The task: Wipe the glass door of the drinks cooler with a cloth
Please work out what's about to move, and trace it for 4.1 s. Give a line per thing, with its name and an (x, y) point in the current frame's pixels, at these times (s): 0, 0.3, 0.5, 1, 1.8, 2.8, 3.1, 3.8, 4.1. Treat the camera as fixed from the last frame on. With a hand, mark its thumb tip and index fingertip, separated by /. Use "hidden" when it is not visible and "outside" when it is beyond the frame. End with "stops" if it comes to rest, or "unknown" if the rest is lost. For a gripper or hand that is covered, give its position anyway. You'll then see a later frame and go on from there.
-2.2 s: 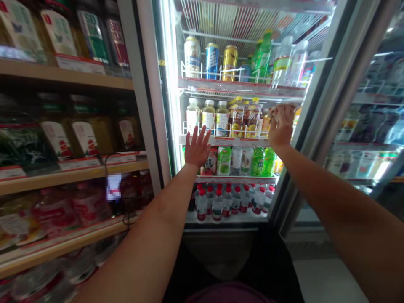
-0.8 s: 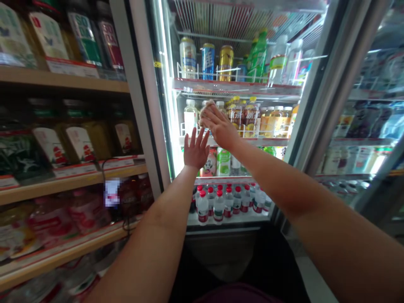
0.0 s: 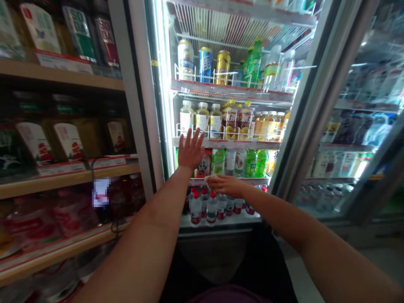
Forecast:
beige cleaning cloth: (210, 180) (215, 169) (225, 131) (250, 109) (234, 181) (262, 134) (254, 175) (233, 158) (233, 117)
right hand: (218, 190)/(211, 192) (223, 177)/(217, 181) (230, 143)/(219, 142) (246, 123)/(239, 111) (238, 190)/(229, 188) (255, 142)/(253, 133) (253, 180)/(248, 172) (236, 165)/(225, 158) (231, 128)/(224, 115)

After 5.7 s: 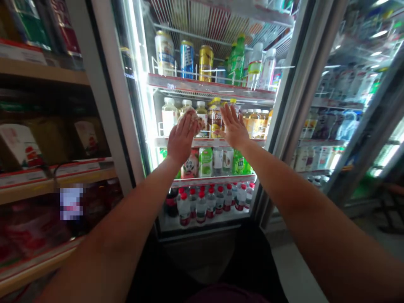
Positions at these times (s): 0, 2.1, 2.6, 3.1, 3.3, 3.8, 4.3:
beige cleaning cloth: (193, 120) hidden hidden (199, 117) (211, 129) (211, 138) (204, 100)

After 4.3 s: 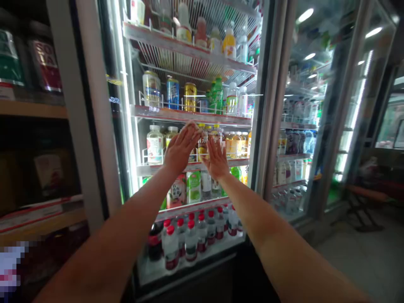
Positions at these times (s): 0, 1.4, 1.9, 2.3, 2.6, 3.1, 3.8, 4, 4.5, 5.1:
beige cleaning cloth: (193, 130) (204, 172) (199, 149) (207, 192) (198, 149) (206, 183) (194, 131) (193, 141) (204, 199) (200, 153)
left hand: (188, 146)/(201, 133) (190, 184)/(207, 176) (193, 169)/(205, 156) (196, 204)/(212, 196) (191, 167)/(206, 155) (196, 198)/(210, 188) (192, 151)/(203, 139) (190, 160)/(202, 146) (195, 210)/(209, 203) (196, 172)/(209, 160)
right hand: (202, 158)/(207, 141) (208, 168)/(212, 149) (210, 169)/(212, 149) (210, 169)/(212, 149) (210, 169)/(212, 150) (212, 173)/(213, 154) (213, 179)/(215, 158) stops

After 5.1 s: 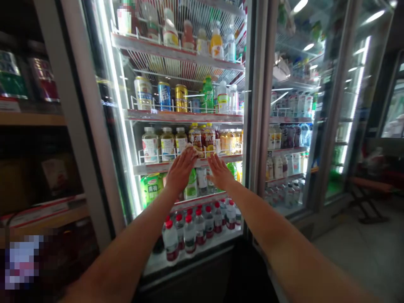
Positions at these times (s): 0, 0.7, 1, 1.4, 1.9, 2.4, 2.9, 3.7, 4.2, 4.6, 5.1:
beige cleaning cloth: (190, 151) (199, 171) (185, 134) (190, 156) (206, 193) (196, 138) (213, 135) (203, 205) (179, 140) (187, 184) (194, 182)
left hand: (187, 169)/(199, 157) (188, 181)/(202, 176) (180, 151)/(194, 141) (184, 173)/(195, 162) (200, 204)/(211, 200) (186, 153)/(200, 144) (208, 145)/(220, 140) (197, 216)/(206, 209) (168, 156)/(184, 146) (176, 195)/(190, 188) (184, 194)/(197, 188)

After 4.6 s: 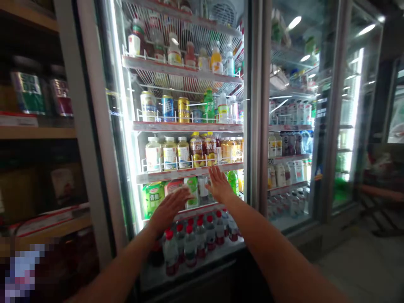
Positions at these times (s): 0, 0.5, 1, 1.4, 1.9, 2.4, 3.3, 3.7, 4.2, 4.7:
beige cleaning cloth: (187, 193) (195, 191) (186, 191) (199, 218) (167, 145) (184, 199) (182, 157) (178, 135) (221, 152) (177, 125)
left hand: (176, 204)/(190, 196) (184, 203)/(198, 196) (178, 206)/(191, 196) (191, 231)/(202, 222) (160, 162)/(173, 151) (175, 213)/(187, 205) (170, 169)/(184, 163) (173, 150)/(184, 139) (214, 160)/(224, 157) (170, 141)/(184, 131)

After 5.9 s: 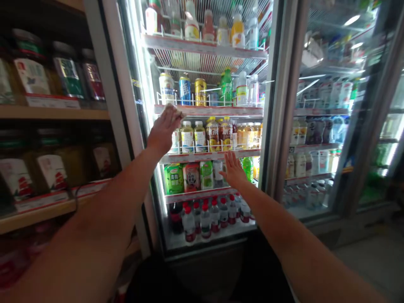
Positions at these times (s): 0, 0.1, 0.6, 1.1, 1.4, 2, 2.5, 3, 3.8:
beige cleaning cloth: (174, 114) (173, 126) (205, 177) (211, 170) (219, 168) (229, 165) (231, 131) (227, 163) (214, 138)
left hand: (174, 129)/(182, 118) (176, 141)/(182, 129) (195, 189)/(209, 180) (207, 174)/(205, 158) (208, 173)/(210, 159) (200, 168)/(203, 155) (199, 169)/(204, 157) (200, 169)/(204, 157) (200, 168)/(201, 156)
right hand: (221, 171)/(224, 153) (221, 171)/(224, 153) (221, 171)/(224, 153) (211, 181)/(206, 171) (224, 165)/(217, 157) (229, 170)/(227, 157) (235, 138)/(226, 127) (227, 168)/(221, 164) (215, 145)/(207, 142)

